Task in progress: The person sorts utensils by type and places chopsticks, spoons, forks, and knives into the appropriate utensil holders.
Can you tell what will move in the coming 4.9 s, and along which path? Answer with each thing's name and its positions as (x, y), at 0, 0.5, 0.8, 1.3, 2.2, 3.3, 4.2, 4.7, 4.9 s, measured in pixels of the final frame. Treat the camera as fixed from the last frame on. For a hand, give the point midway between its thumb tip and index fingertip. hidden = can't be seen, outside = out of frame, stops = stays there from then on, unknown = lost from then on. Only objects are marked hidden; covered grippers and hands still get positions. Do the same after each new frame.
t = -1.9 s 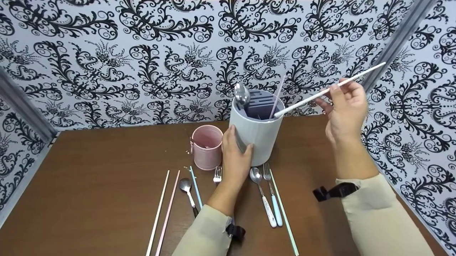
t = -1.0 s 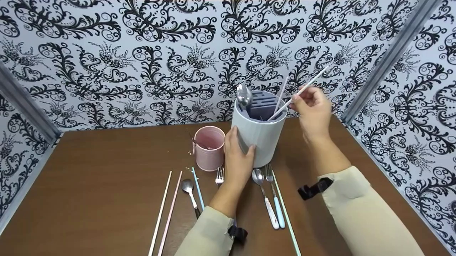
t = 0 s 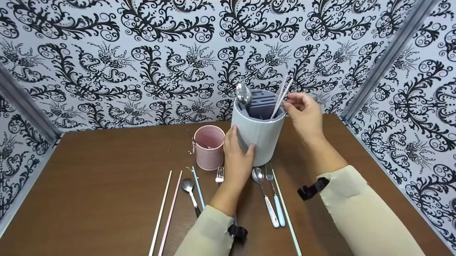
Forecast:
right hand: (287, 102) (291, 112) (293, 121) (293, 146) (283, 166) (280, 191) stops

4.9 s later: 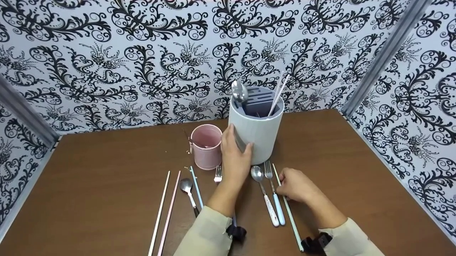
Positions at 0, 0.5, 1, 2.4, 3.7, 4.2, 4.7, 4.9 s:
mint green chopstick: (287, 207) (289, 201) (289, 193) (308, 130) (299, 90) (288, 94) (284, 98) (284, 98)
right hand: (282, 188) (283, 182) (283, 175) (318, 115) (307, 85) (290, 91) (284, 98) (284, 99)

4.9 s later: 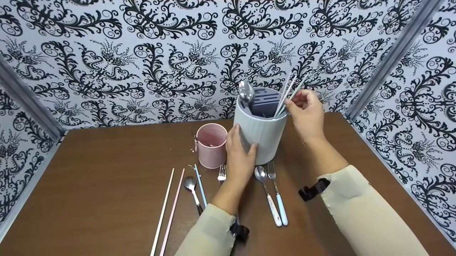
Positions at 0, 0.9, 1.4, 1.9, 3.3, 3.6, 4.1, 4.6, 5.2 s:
right hand: (291, 100) (300, 116) (299, 134) (292, 145) (279, 164) (277, 175) (277, 191) (281, 195) (285, 193)

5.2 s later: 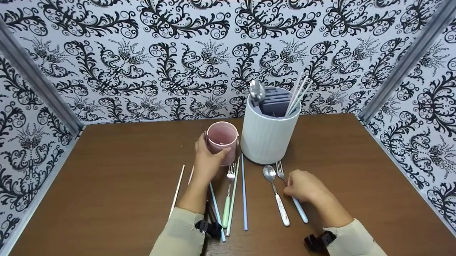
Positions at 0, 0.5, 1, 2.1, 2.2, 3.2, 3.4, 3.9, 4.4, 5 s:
fork with light blue handle: (291, 192) (293, 193) (294, 188) (263, 147) (261, 143) (226, 134) (224, 138) (220, 140) (214, 134) (214, 134)
right hand: (294, 193) (294, 191) (294, 185) (265, 150) (262, 147) (227, 136) (226, 139) (223, 143) (225, 143) (239, 148)

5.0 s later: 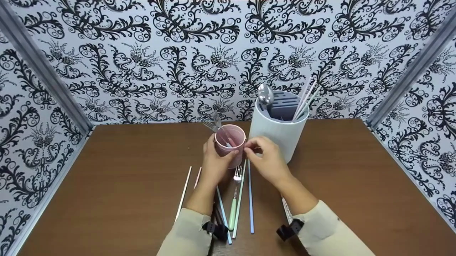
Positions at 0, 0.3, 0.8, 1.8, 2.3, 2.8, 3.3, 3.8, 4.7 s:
spoon with white handle: (284, 201) (284, 201) (284, 201) (284, 199) (284, 198) (286, 198) (286, 198) (286, 198) (290, 192)
left hand: (227, 144) (227, 144) (227, 144) (224, 142) (227, 133) (258, 126) (267, 129) (266, 132) (265, 133)
right hand: (246, 151) (257, 156) (273, 168) (284, 194) (284, 202) (286, 203) (288, 203) (288, 202) (292, 196)

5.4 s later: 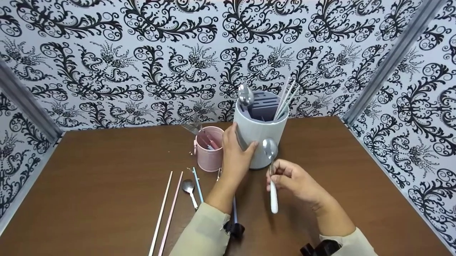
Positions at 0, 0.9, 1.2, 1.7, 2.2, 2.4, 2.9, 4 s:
spoon with white handle: (272, 176) (292, 99) (285, 92) (271, 105) (261, 110) (259, 111) (252, 111) (255, 112)
right hand: (272, 179) (290, 105) (283, 98) (271, 104) (262, 110) (260, 113) (257, 115) (273, 122)

